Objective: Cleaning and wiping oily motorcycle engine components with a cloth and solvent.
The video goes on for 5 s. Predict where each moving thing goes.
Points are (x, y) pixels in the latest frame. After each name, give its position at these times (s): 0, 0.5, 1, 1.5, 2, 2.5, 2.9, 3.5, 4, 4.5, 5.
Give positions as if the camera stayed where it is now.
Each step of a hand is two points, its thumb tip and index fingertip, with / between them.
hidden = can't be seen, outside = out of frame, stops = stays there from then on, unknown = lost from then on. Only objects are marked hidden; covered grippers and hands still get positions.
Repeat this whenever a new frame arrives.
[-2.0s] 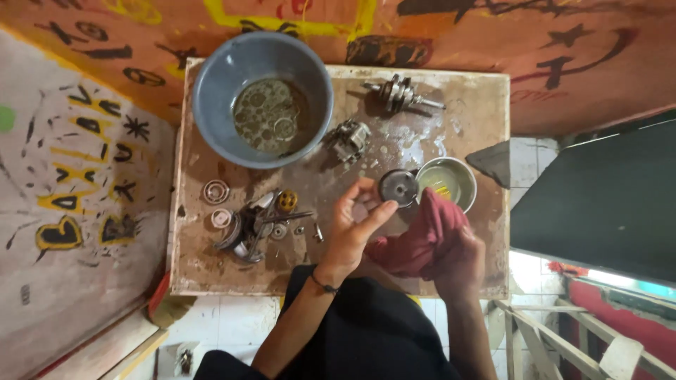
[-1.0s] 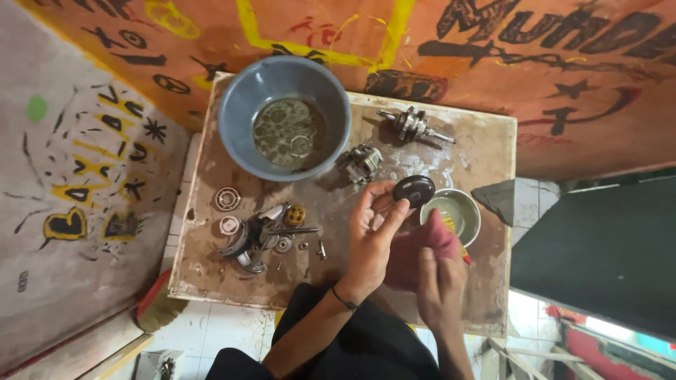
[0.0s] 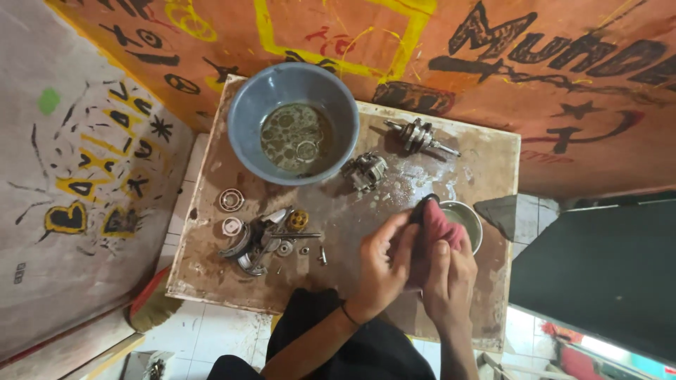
round black metal disc: (424, 205) (415, 221) (429, 220) (428, 230) (410, 214) (417, 227) (411, 225) (425, 235) (387, 206) (404, 208) (411, 212)
red cloth: (435, 234) (437, 245) (435, 251) (432, 259) (434, 240) (429, 261) (429, 258) (439, 255) (431, 262) (418, 240) (421, 239)
left hand: (414, 229)/(416, 213) (418, 222)/(418, 208) (424, 252)/(414, 190) (425, 253)/(436, 209) (404, 218)/(419, 195) (426, 254)/(428, 209) (417, 249)/(421, 204) (431, 262)/(437, 215) (377, 195)/(403, 192) (396, 212)/(414, 193) (397, 207)/(423, 192)
right hand: (443, 240)/(428, 238) (460, 240)/(447, 223) (447, 233)/(444, 216) (459, 232)/(444, 219) (417, 237)/(424, 224) (436, 257)/(427, 238) (437, 266)/(429, 245) (448, 263)/(438, 250) (446, 261)/(435, 244) (418, 242)/(415, 221) (417, 245)/(413, 225)

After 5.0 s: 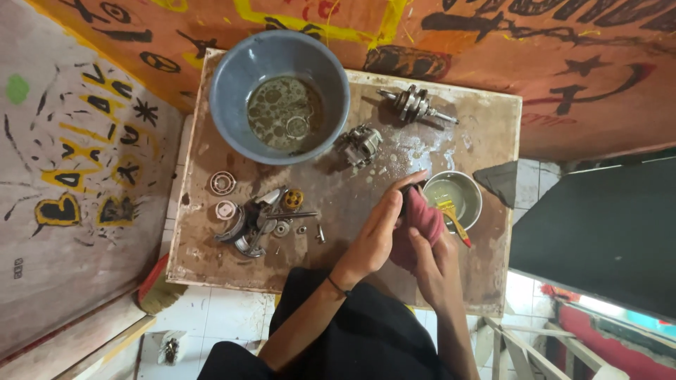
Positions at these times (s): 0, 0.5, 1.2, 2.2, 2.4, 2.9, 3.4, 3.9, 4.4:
round black metal disc: (408, 197) (408, 193) (369, 196) (396, 195) (385, 196) (449, 192) (452, 183) (425, 199) (417, 203)
red cloth: (419, 224) (423, 215) (386, 246) (411, 213) (409, 222) (419, 237) (423, 212) (408, 217) (409, 222)
left hand: (392, 192)/(420, 174) (397, 195)/(421, 179) (365, 200)/(358, 182) (392, 207)/(385, 160) (372, 197)/(365, 165) (378, 198)/(382, 190) (374, 208)/(390, 198) (383, 196)/(364, 204) (384, 197)/(385, 178)
right hand: (415, 230)/(411, 209) (417, 228)/(413, 209) (406, 226)/(390, 207) (409, 217)/(409, 191) (424, 218)/(418, 191) (463, 204)/(450, 193) (460, 199)/(454, 190) (436, 207)/(427, 200) (425, 213)/(421, 201)

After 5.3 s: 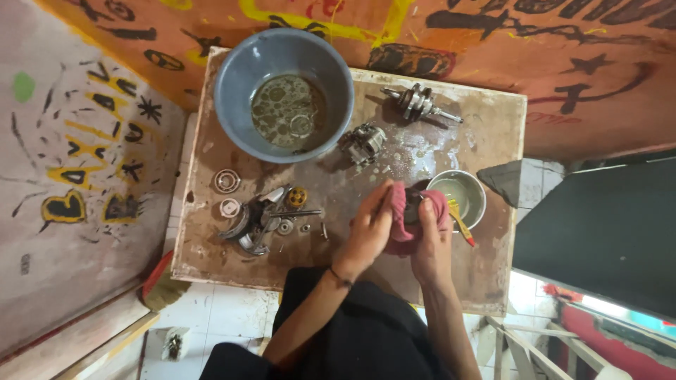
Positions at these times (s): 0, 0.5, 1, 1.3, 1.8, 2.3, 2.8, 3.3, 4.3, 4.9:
round black metal disc: (414, 204) (397, 185) (400, 170) (414, 178) (430, 181) (416, 189) (426, 187) (432, 185) (418, 172) (419, 180)
red cloth: (410, 220) (417, 209) (412, 200) (432, 199) (431, 208) (427, 212) (429, 210) (430, 213) (443, 213) (436, 211)
left hand: (390, 201)/(390, 185) (386, 191)/(392, 187) (385, 170)/(388, 174) (405, 197)/(405, 186) (415, 204)/(412, 185) (410, 209)/(413, 201) (412, 213)/(411, 190) (411, 207)/(408, 189) (409, 187)/(407, 178) (416, 195)/(412, 189)
right hand: (432, 205)/(420, 199) (456, 207)/(427, 197) (416, 212)/(413, 193) (426, 197)/(433, 175) (452, 197)/(444, 182) (433, 209)/(427, 197) (454, 204)/(447, 187) (447, 211)/(450, 190) (476, 211)/(459, 178) (434, 210)/(435, 184)

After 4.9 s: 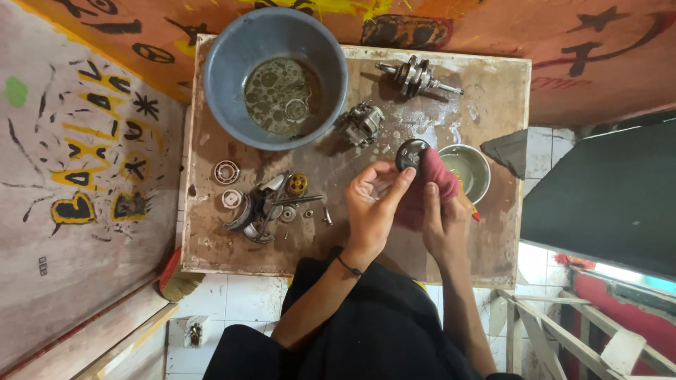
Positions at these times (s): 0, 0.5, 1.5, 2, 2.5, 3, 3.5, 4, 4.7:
round black metal disc: (413, 157) (420, 161) (384, 208) (329, 212) (291, 215) stops
red cloth: (431, 188) (438, 189) (397, 219) (403, 218) (409, 226) (417, 225) (509, 204) (455, 167) (465, 164)
left hand: (409, 174)/(405, 167) (411, 173)/(408, 168) (380, 212)/(385, 196) (302, 225)/(296, 209) (371, 150)/(351, 116) (363, 137)/(339, 111) (420, 251)/(426, 221) (435, 127)/(435, 116) (443, 140)/(427, 121)
right hand: (428, 187)/(428, 161) (450, 179)/(446, 153) (393, 211)/(388, 217) (412, 227)/(411, 223) (425, 247)/(427, 248) (448, 245)/(444, 238) (569, 221)/(547, 176) (513, 239)/(491, 240) (523, 183)/(504, 167)

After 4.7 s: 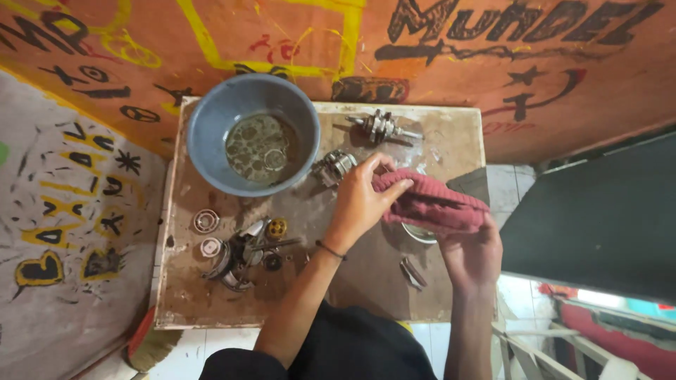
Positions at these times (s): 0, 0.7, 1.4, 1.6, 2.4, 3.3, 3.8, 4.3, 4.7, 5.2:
red cloth: (431, 203) (417, 272) (424, 274) (412, 273) (397, 262) (392, 261) (394, 263) (380, 241) (385, 254) (401, 254)
grey metal carburetor: (338, 167) (340, 168) (354, 168) (373, 201) (358, 253) (351, 247) (361, 239) (370, 249) (375, 260) (376, 248)
left hand: (408, 182)/(393, 167) (353, 186)/(333, 161) (352, 176)/(361, 160) (362, 211)/(366, 187) (354, 267)/(352, 241) (352, 258)/(332, 244) (364, 251)/(346, 237) (373, 257)/(370, 247) (379, 274)/(369, 237) (372, 262)/(379, 230)
right hand: (484, 217)/(465, 203) (437, 278)/(436, 259) (441, 275)/(430, 262) (434, 275)/(424, 261) (381, 249)/(386, 240) (375, 265)/(379, 255) (390, 259)/(391, 253) (371, 244)/(377, 229) (389, 232)/(386, 232) (425, 235)/(406, 228)

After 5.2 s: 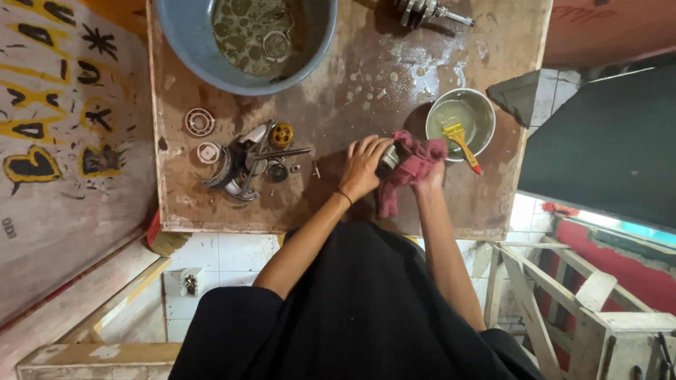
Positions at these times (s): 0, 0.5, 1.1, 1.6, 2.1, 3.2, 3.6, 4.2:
red cloth: (413, 165) (459, 203) (425, 172) (422, 123) (467, 150) (417, 185) (437, 163) (374, 220)
grey metal carburetor: (388, 158) (383, 139) (370, 129) (400, 87) (375, 52) (369, 79) (359, 91) (366, 96)
left hand: (380, 172)/(392, 137) (381, 141)/(383, 118) (346, 101)/(370, 101) (374, 66)/(421, 62) (325, 26)/(378, 2) (316, 38)/(369, 16) (323, 50)/(368, 39) (319, 55)/(358, 55)
right hand: (443, 144)/(423, 135) (497, 184)/(482, 177) (464, 169)/(444, 152) (388, 148)/(433, 108) (574, 125)/(530, 85) (447, 177)/(433, 141) (517, 149)/(454, 119) (382, 203)/(403, 130)

